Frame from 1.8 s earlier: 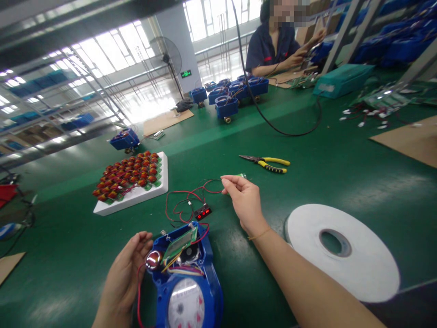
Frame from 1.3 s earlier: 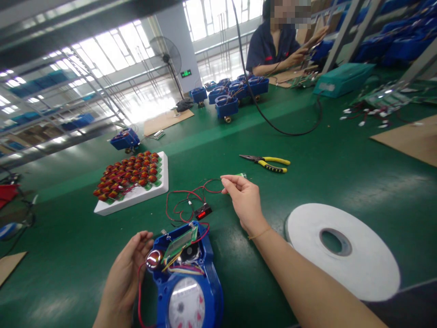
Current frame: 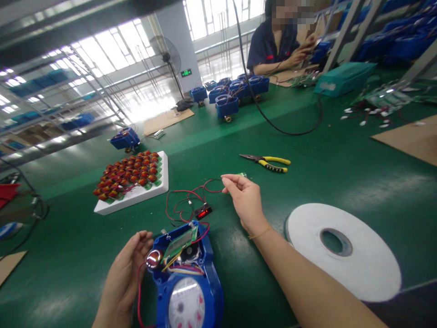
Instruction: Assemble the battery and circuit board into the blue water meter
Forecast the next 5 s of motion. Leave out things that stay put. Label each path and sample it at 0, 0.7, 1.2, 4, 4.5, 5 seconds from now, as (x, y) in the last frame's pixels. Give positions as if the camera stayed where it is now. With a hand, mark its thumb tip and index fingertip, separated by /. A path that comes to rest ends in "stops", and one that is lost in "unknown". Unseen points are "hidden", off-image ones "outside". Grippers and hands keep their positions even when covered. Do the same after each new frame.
blue water meter housing: (186, 277) (185, 277) (194, 277) hidden (188, 282) (178, 304)
green circuit board with LCD: (180, 243) (180, 243) (180, 243) hidden (182, 244) (162, 266)
left hand: (141, 238)/(145, 233) (141, 238)/(145, 233) (149, 231)/(159, 232) unknown
right hand: (224, 178)/(221, 178) (224, 178)/(221, 178) (213, 187)/(215, 185) unknown

